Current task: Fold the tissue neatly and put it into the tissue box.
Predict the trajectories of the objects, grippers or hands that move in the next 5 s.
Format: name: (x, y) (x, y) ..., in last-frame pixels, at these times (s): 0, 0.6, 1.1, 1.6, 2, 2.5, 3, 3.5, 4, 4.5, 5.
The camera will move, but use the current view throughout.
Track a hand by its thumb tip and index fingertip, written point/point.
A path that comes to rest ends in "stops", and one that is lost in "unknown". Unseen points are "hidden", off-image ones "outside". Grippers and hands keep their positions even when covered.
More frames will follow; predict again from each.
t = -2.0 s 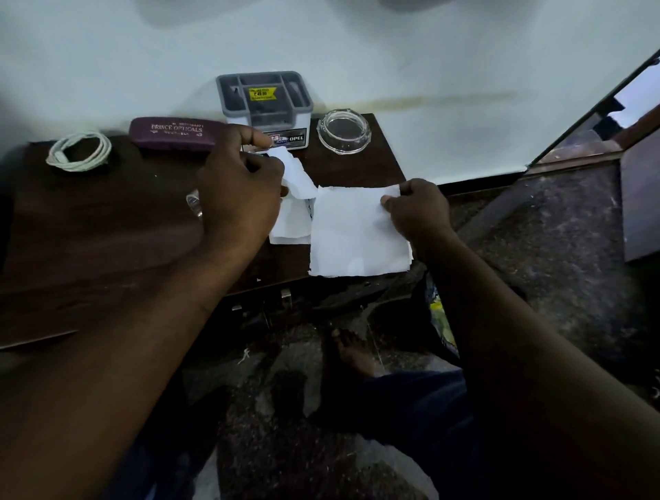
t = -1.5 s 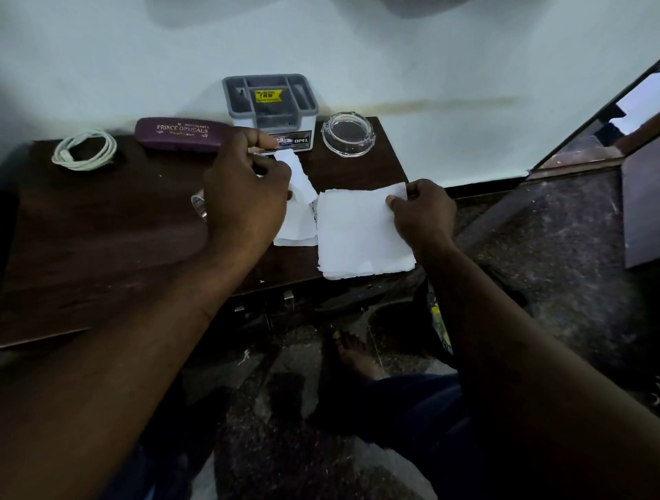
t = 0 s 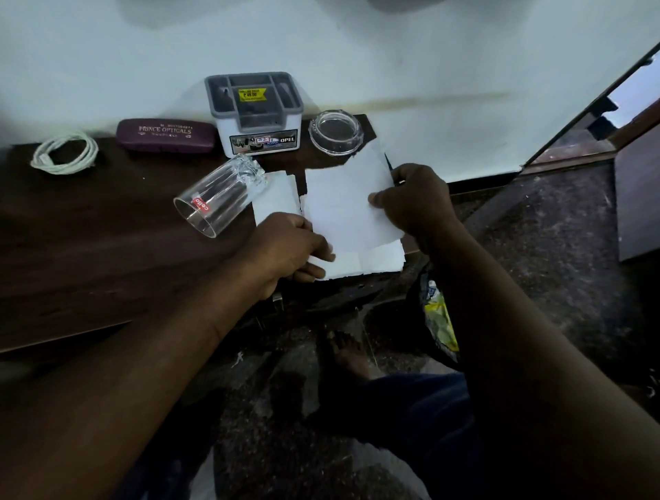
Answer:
stack of white tissues: (359, 260) (359, 260) (359, 260) (359, 260) (359, 260) (359, 260) (359, 260) (359, 260) (359, 260) (359, 260) (361, 232)
white tissue sheet: (349, 203) (347, 227) hidden hidden hidden hidden hidden hidden hidden hidden hidden
white tissue sheet: (277, 197) (277, 197) (278, 193) (276, 191) (292, 187) (303, 190) (324, 181) (323, 197) (341, 220) (350, 227) hidden
left hand: (328, 248)/(323, 243) (326, 251)/(317, 255) (288, 241)/(287, 209) (275, 229)/(282, 210) (279, 195)/(287, 167) (292, 200)/(300, 164) (309, 199)/(304, 178) (323, 181)/(329, 198) (320, 229)/(317, 209) (315, 225)/(309, 201) (317, 224)/(296, 189)
right hand: (372, 196)/(383, 188) (368, 224)/(382, 217) (358, 193)/(392, 182) (339, 192)/(366, 182) (316, 184)/(335, 205) (306, 160)/(303, 200) (328, 189)/(336, 190) (314, 217)/(319, 204) (351, 202)/(368, 213) (371, 215)/(389, 221) (379, 207)/(402, 220)

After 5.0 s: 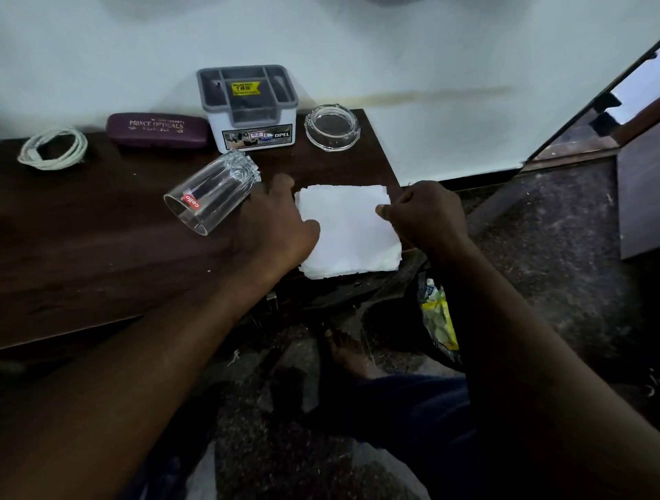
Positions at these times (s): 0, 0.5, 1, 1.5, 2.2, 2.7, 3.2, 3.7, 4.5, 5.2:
stack of white tissues: (349, 231) (339, 231) (337, 238) (333, 237) (246, 207) (52, 219) outside outside outside outside
left hand: (311, 221)/(290, 185) (323, 215)/(304, 203) (329, 225)/(322, 218) (327, 226)/(322, 213) (274, 186)/(288, 178) (175, 190)/(204, 177) (75, 191)/(88, 183) (51, 173)/(59, 164) (21, 169)/(17, 153) (52, 204)/(47, 187)
right hand: (375, 204)/(398, 217) (353, 234)/(372, 226) (355, 227)/(363, 222) (340, 224)/(361, 219) (323, 173)/(306, 191) (234, 174)/(213, 186) (148, 187)/(143, 180) (130, 177)/(145, 165) (67, 169)/(94, 142) (89, 185)/(108, 164)

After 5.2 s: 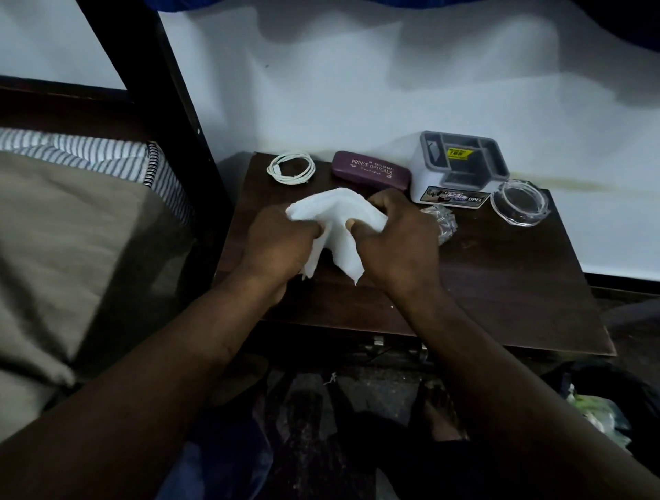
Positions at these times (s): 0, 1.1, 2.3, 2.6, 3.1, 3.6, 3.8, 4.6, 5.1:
stack of white tissues: (335, 219) (349, 220) (336, 204) (332, 208) (347, 205) (360, 184) (369, 176) (439, 209) (474, 173)
left hand: (320, 223)/(324, 209) (327, 199)/(337, 192) (332, 201)/(331, 186) (327, 206)/(326, 189) (340, 208)/(342, 199) (351, 214)/(353, 192) (360, 209)/(362, 190) (429, 209)/(442, 182) (463, 195)/(459, 188)
right hand: (352, 216)/(367, 201) (365, 200)/(378, 190) (347, 206)/(361, 194) (347, 207)/(359, 200) (359, 192)/(366, 189) (363, 199)/(378, 195) (382, 211)/(392, 199) (446, 222)/(449, 195) (475, 178)/(479, 174)

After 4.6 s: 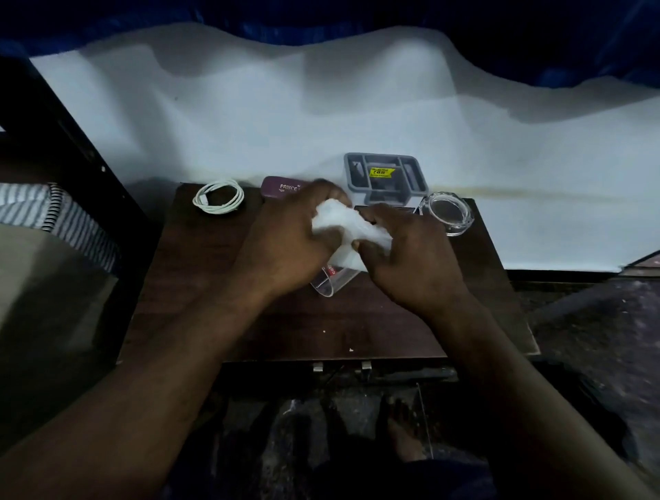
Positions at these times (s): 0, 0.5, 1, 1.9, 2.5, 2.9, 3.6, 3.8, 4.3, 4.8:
stack of white tissues: (349, 231) (381, 193) (387, 157) (413, 101) (410, 115) (395, 111) (394, 121) (392, 125) (388, 132) (389, 133)
left hand: (338, 232)/(347, 205) (372, 216)/(370, 208) (366, 181)/(362, 161) (379, 135)/(379, 120) (370, 144)/(369, 139) (367, 150)/(365, 146) (383, 141)/(368, 138) (379, 139)/(365, 142) (378, 139)/(362, 146) (372, 149)/(365, 147)
right hand: (358, 243)/(358, 216) (382, 198)/(386, 194) (390, 185)/(396, 181) (403, 138)/(412, 129) (397, 156)/(417, 151) (404, 146)/(412, 139) (401, 148)/(409, 142) (395, 151)/(404, 148) (397, 147)/(407, 144) (396, 154)/(403, 147)

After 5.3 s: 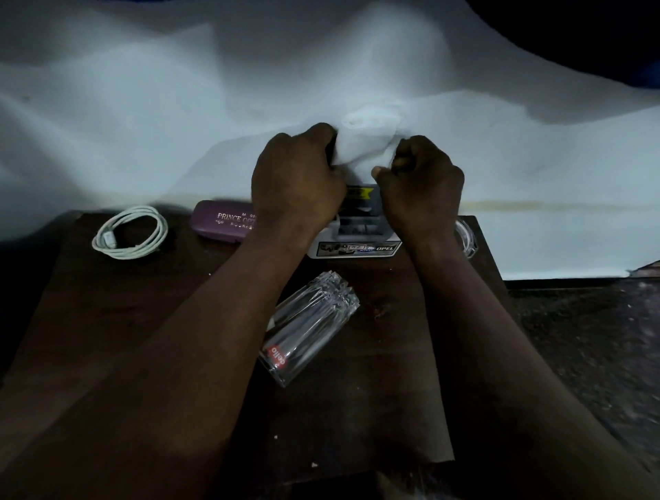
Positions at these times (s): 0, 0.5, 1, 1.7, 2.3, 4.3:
left hand: (340, 167)/(330, 155) (336, 167)/(327, 158) (343, 167)/(334, 155) (386, 198)/(375, 190) (416, 241)/(414, 228) (447, 311)/(455, 250)
right hand: (378, 169)/(395, 165) (379, 163)/(396, 164) (375, 168)/(391, 161) (402, 185)/(415, 180) (438, 237)/(441, 229) (473, 248)/(461, 252)

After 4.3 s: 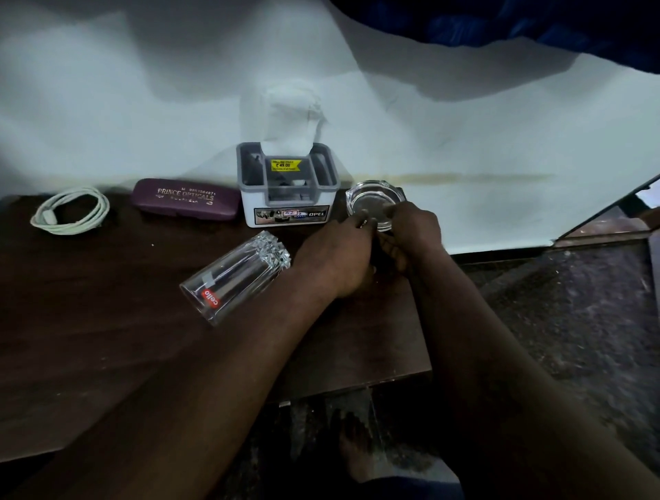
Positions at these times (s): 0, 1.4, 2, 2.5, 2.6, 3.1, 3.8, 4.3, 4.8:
clear drinking glass: (236, 276) (276, 267) (355, 234) (418, 198) (432, 184) (404, 171) (385, 175) (383, 176) (389, 176)
left hand: (371, 263)/(376, 211) (270, 283)/(258, 238) (375, 234)/(330, 174) (400, 229)/(384, 184) (392, 228)/(387, 187) (394, 245)/(387, 205) (384, 238)/(375, 204) (364, 217)/(363, 192) (233, 183)/(228, 158)
right hand: (391, 209)/(386, 216) (294, 253)/(314, 271) (353, 203)/(336, 243) (390, 200)/(410, 210) (399, 188)/(427, 193) (376, 177)/(418, 159) (366, 180)/(403, 159) (371, 177)/(409, 166) (288, 182)/(299, 192)

